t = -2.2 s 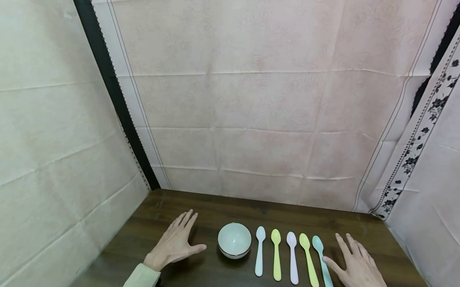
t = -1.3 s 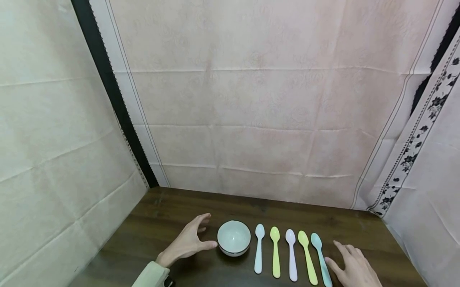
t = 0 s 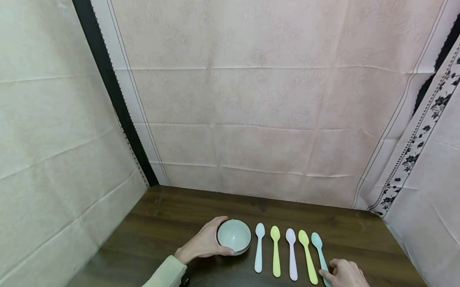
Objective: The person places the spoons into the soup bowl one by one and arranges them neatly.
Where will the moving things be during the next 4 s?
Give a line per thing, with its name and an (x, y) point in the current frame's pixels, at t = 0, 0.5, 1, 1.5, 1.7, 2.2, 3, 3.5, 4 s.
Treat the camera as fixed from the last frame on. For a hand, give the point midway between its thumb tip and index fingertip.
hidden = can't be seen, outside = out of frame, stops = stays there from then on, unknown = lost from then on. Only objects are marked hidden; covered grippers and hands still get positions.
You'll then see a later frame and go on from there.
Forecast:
teal plastic spoon: (321, 258) (321, 258) (321, 258) (322, 257) (322, 256) (325, 255) (325, 250) (319, 245) (308, 245)
right hand: (324, 273) (321, 273) (322, 274) (323, 273) (323, 272) (326, 270) (328, 260) (325, 252) (319, 249)

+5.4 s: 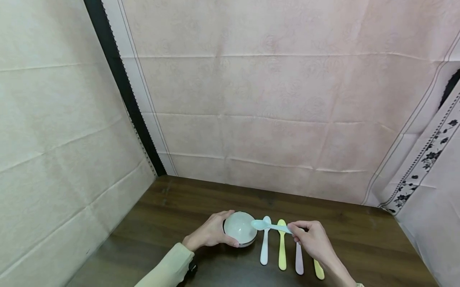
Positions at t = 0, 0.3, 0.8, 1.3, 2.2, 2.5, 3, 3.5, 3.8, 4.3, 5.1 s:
teal plastic spoon: (274, 227) (268, 227) (262, 227) (259, 228) (253, 226) (251, 224) stops
right hand: (286, 227) (278, 227) (270, 224) (266, 224) (261, 220) (258, 217) (258, 216) (262, 218) (266, 222) (278, 231) (296, 242)

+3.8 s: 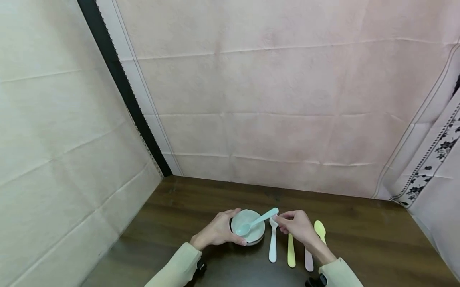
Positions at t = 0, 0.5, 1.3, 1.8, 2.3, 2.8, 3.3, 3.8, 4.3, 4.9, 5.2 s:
right hand: (273, 220) (285, 229) (304, 240) (312, 245) (315, 247) (320, 250) (324, 252) (325, 256) (324, 258) stops

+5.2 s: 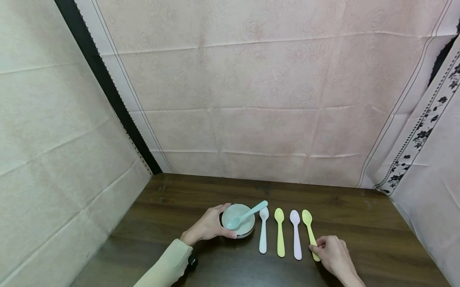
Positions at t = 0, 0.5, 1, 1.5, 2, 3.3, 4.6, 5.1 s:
yellow plastic spoon: (311, 235) (311, 235) (314, 234) (316, 235) (315, 235) (312, 231) (304, 226) (301, 226)
right hand: (309, 248) (310, 248) (313, 246) (314, 246) (314, 244) (314, 240) (308, 234) (307, 233)

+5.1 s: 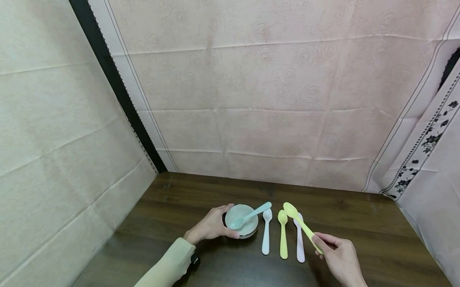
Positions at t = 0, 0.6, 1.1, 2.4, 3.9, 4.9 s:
yellow plastic spoon: (305, 228) (300, 227) (294, 228) (280, 229) (269, 224) (261, 222)
right hand: (311, 236) (309, 233) (304, 234) (291, 231) (278, 224) (268, 220)

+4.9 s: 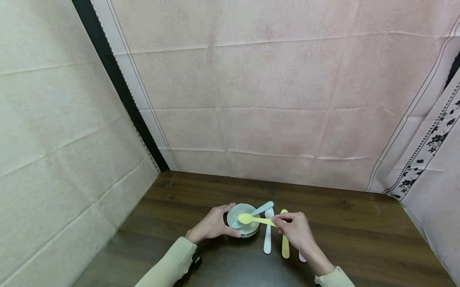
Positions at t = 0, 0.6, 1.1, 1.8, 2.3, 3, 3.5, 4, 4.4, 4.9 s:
right hand: (270, 219) (264, 221) (262, 220) (263, 220) (264, 215) (263, 213) (265, 217) (268, 220) (272, 223) (280, 228)

